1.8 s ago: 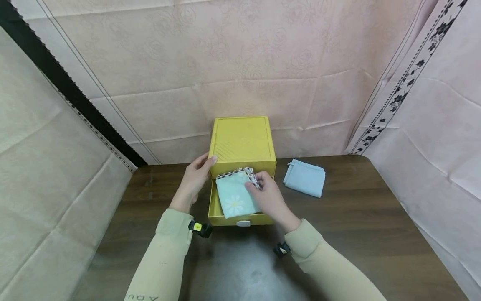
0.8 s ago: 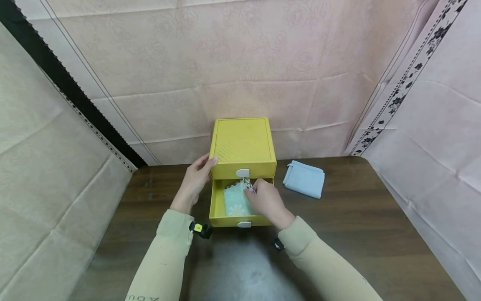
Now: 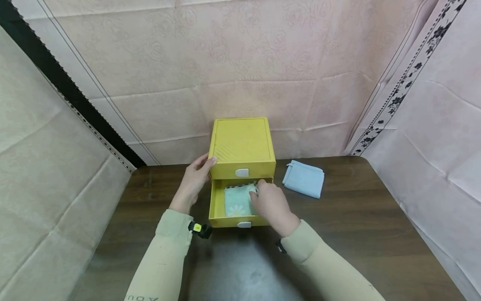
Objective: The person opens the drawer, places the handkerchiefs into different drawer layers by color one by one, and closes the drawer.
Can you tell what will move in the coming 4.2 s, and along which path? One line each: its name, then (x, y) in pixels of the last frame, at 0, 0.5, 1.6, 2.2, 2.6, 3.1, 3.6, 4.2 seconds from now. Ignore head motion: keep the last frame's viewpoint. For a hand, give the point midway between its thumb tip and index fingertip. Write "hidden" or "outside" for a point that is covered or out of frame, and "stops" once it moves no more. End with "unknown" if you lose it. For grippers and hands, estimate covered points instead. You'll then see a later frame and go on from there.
right hand: (253, 193) (254, 190) (249, 228) (244, 233) (243, 226) (242, 226) (243, 222) (243, 216)

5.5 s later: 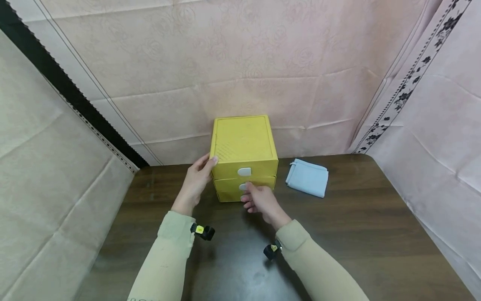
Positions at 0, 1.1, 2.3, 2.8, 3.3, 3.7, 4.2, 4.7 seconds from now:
yellow drawer with white handle: (241, 196) (241, 196) (245, 196) (245, 196) (245, 199) (246, 203) (246, 210) (247, 217)
right hand: (243, 188) (245, 198) (245, 200) (245, 199) (244, 203) (245, 210) (247, 220) (247, 228)

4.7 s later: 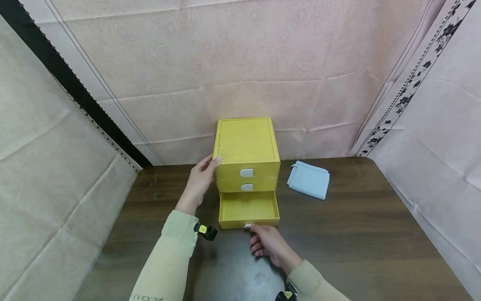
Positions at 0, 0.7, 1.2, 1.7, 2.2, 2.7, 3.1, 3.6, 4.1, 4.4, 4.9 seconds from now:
light blue handkerchief: (309, 180) (309, 180) (309, 180) (309, 180) (309, 180) (309, 180) (308, 179) (308, 179) (306, 185) (306, 194) (308, 198)
yellow drawer with white handle: (249, 217) (249, 224) (250, 224) (245, 227) stops
right hand: (248, 228) (248, 237) (248, 239) (267, 243) (299, 210) (321, 184) (322, 179) (322, 187) (321, 193) (318, 201) (319, 201)

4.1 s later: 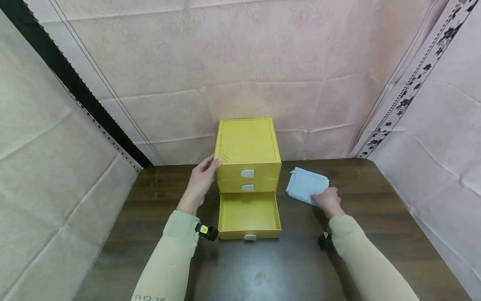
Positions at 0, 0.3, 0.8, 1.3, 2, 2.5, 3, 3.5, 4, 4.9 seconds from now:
light blue handkerchief: (307, 186) (308, 195) (309, 198) (311, 199) (318, 201) (317, 202) (301, 204) (282, 208) (261, 208) (245, 209)
right hand: (322, 194) (320, 202) (320, 202) (324, 199) (328, 198) (326, 195) (309, 197) (289, 199) (267, 199) (246, 209)

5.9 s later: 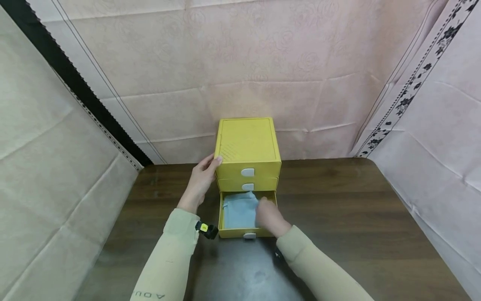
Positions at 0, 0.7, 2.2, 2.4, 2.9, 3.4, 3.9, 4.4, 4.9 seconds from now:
yellow drawer with white handle: (249, 230) (249, 230) (249, 230) (249, 230) (252, 228) (250, 220) (249, 214) (250, 204) (249, 193)
right hand: (259, 208) (257, 204) (246, 244) (247, 245) (249, 239) (248, 228) (248, 224) (249, 212) (248, 201)

